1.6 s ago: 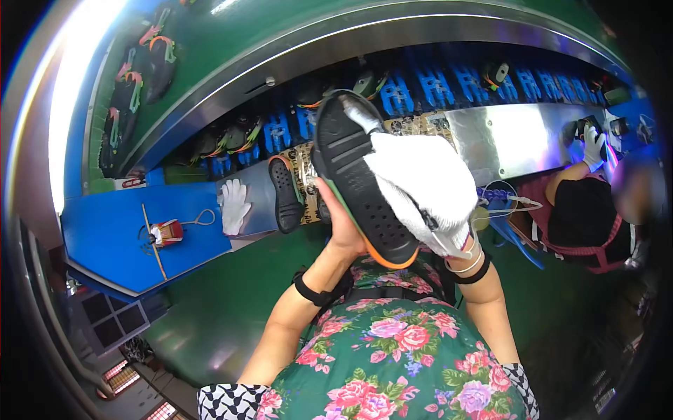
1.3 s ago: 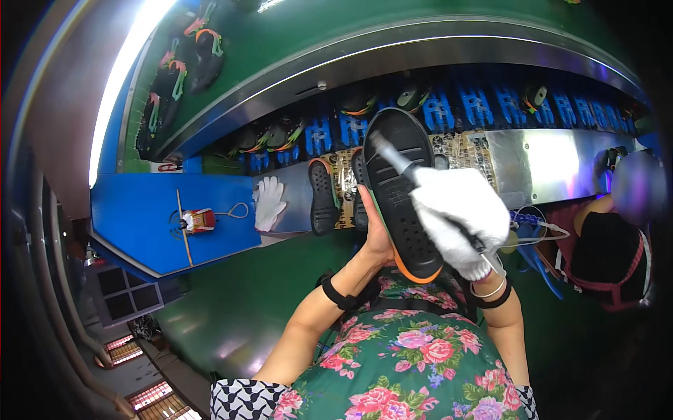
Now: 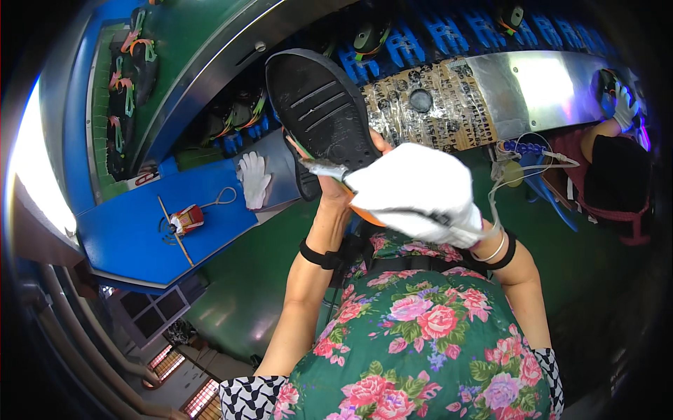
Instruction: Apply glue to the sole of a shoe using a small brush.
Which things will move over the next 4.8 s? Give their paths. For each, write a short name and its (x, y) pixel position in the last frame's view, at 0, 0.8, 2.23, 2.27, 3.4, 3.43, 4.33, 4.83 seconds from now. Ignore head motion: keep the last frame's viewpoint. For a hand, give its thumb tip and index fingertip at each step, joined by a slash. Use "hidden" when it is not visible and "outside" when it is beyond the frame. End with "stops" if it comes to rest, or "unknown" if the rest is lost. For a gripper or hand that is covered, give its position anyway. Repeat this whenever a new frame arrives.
black shoe sole with orange and green trim: (326, 131) (298, 122) (274, 126) (274, 126) (295, 116) (296, 116) (302, 116) (305, 113)
small glue brush with feed tube: (381, 194) (377, 205) (392, 216) (392, 216) (400, 218) (399, 221) (408, 223) (405, 228)
left hand: (283, 143)/(368, 124) (266, 153)/(344, 123) (249, 170)/(331, 125) (250, 167)/(331, 125) (281, 151)/(347, 112) (282, 151)/(348, 112) (254, 148)/(354, 116) (253, 149)/(357, 116)
right hand: (376, 201)/(359, 189) (377, 215)/(361, 206) (384, 223)/(375, 217) (384, 224)/(374, 220) (394, 231)/(378, 224) (392, 232)/(376, 225) (402, 237)/(390, 232) (401, 238)/(387, 234)

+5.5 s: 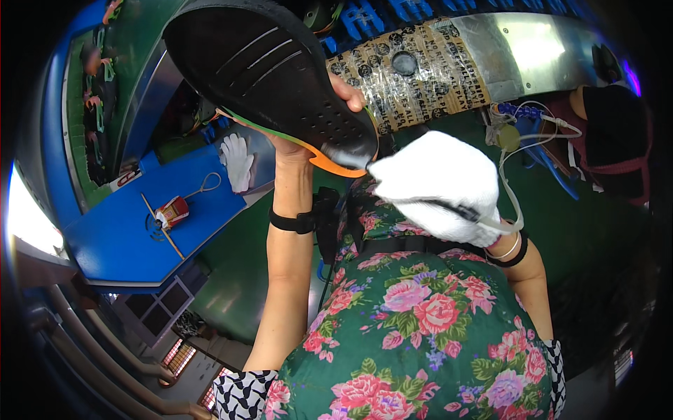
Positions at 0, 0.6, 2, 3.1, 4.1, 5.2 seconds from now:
black shoe sole with orange and green trim: (282, 86) (333, 90) (348, 107) (390, 108) (355, 91) (308, 81)
small glue brush with feed tube: (402, 191) (391, 217) (437, 127) (484, 153) (423, 169) (428, 166)
left hand: (252, 112)/(340, 92) (246, 86)/(347, 70) (323, 98)/(353, 92) (354, 99)/(431, 88) (312, 112)/(393, 65) (270, 94)/(339, 33)
right hand: (396, 205)/(387, 195) (389, 230)/(369, 226) (405, 133)/(399, 119) (467, 154)/(472, 136) (416, 170)/(408, 153) (417, 184)/(411, 174)

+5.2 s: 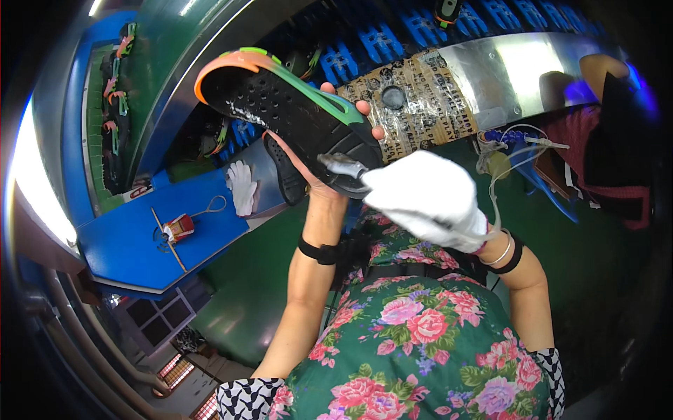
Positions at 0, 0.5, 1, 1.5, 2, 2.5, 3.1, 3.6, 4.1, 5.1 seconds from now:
black shoe sole with orange and green trim: (292, 121) (303, 122) (364, 116) (345, 115) (347, 137) (260, 166) (169, 152) (128, 76) stops
small glue brush with feed tube: (391, 194) (382, 235) (391, 221) (380, 225) (397, 153) (432, 171) (433, 152) (416, 151) (414, 151) (446, 149)
left hand: (261, 131)/(317, 77) (255, 136)/(339, 95) (307, 110)/(372, 113) (294, 110)/(360, 108) (312, 131)/(360, 122) (240, 177)/(273, 154) (145, 195)/(186, 126) (131, 113)/(137, 103) (143, 25)/(138, 19) outside
right hand: (383, 211)/(373, 201) (380, 243)/(365, 238) (389, 238)/(365, 232) (370, 232)/(360, 225) (380, 171)/(359, 154) (450, 178)/(452, 164) (438, 155)/(436, 140) (414, 154)/(411, 141) (414, 154)/(411, 141) (438, 149)/(435, 138)

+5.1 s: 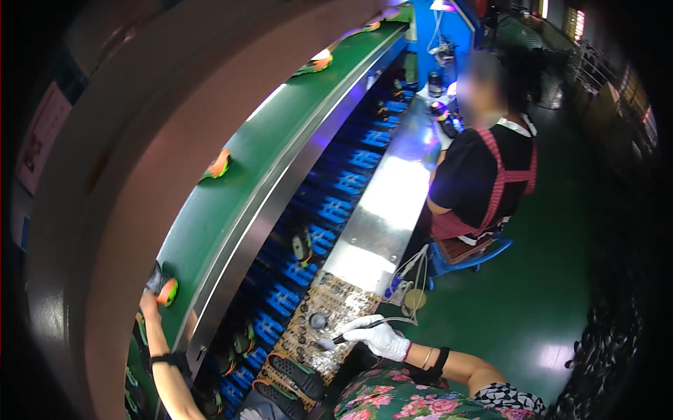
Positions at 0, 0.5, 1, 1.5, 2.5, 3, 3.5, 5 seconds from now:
black shoe sole with orange and green trim: (161, 285) (210, 374) (293, 369) (289, 380) (284, 382) (277, 379) (274, 380) (245, 393)
small glue brush with feed tube: (349, 335) (335, 338) (301, 363) (300, 373) (280, 381) (288, 399) (292, 390) (310, 394)
left hand: (146, 301)/(129, 288) (212, 370)/(212, 363) (314, 378)/(299, 361) (273, 391)/(282, 360) (280, 396)/(289, 366) (285, 398)/(303, 369) (273, 396)/(300, 364) (245, 414)/(267, 379)
right hand: (344, 339)/(338, 335) (335, 340)/(325, 335) (306, 369)/(293, 363) (298, 378)/(287, 375) (289, 393)/(271, 390) (297, 404)/(277, 401) (299, 398)/(281, 400) (315, 404)/(303, 402)

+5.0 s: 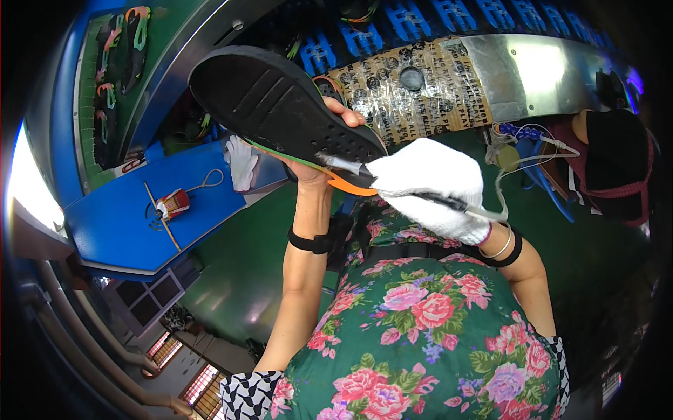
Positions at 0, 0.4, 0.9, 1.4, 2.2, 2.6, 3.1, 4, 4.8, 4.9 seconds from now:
black shoe sole with orange and green trim: (286, 115) (284, 112) (276, 110) (274, 108) (290, 96) (291, 95) (292, 97) (328, 93) (390, 116) (395, 121)
small glue brush with feed tube: (397, 183) (392, 191) (405, 178) (403, 186) (407, 196) (414, 193) (416, 189) (413, 196) (405, 201) (411, 206)
left hand: (254, 148)/(331, 107) (248, 147)/(327, 101) (238, 146)/(315, 96) (251, 137)/(320, 93) (259, 131)/(336, 82) (277, 126)/(333, 85) (283, 128)/(338, 88) (265, 102)/(362, 75) (355, 77)/(393, 102) (359, 73)/(390, 98)
right hand: (387, 200)/(381, 189) (385, 204)/(376, 192) (394, 192)/(390, 179) (393, 190)/(388, 180) (400, 209)/(387, 201) (408, 204)/(394, 194) (413, 205)/(402, 194) (405, 207)/(395, 196) (405, 223)/(383, 217) (407, 218)/(389, 214)

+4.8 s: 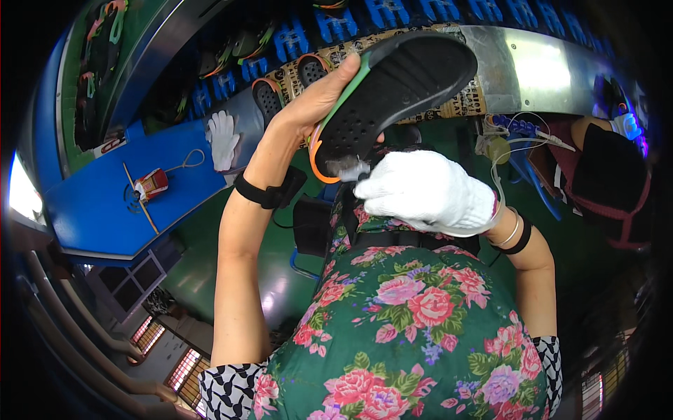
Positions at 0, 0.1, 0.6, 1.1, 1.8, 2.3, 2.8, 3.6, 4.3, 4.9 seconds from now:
black shoe sole with orange and green trim: (384, 97) (388, 102) (349, 104) (371, 86) (372, 80) (343, 84) (319, 67) (294, 84) (307, 71) (370, 74)
small glue brush with feed tube: (394, 187) (401, 193) (453, 122) (473, 141) (423, 117) (407, 124) (385, 161) (409, 167) (403, 168) (391, 209)
left hand: (349, 53)/(388, 83) (354, 49)/(384, 78) (325, 88)/(361, 92) (330, 77)/(375, 72) (345, 93)/(409, 83) (319, 89)/(387, 67) (287, 90)/(374, 51) (255, 93)/(338, 37) (255, 84)/(358, 51) (313, 61)/(381, 64)
right hand: (393, 210)/(371, 203) (396, 205)/(377, 199) (421, 120)/(418, 107) (448, 140)/(451, 120) (400, 136)/(377, 105) (393, 147)/(378, 123) (385, 172)/(365, 157) (397, 189)/(390, 175) (393, 194)/(384, 185) (394, 223)/(372, 218)

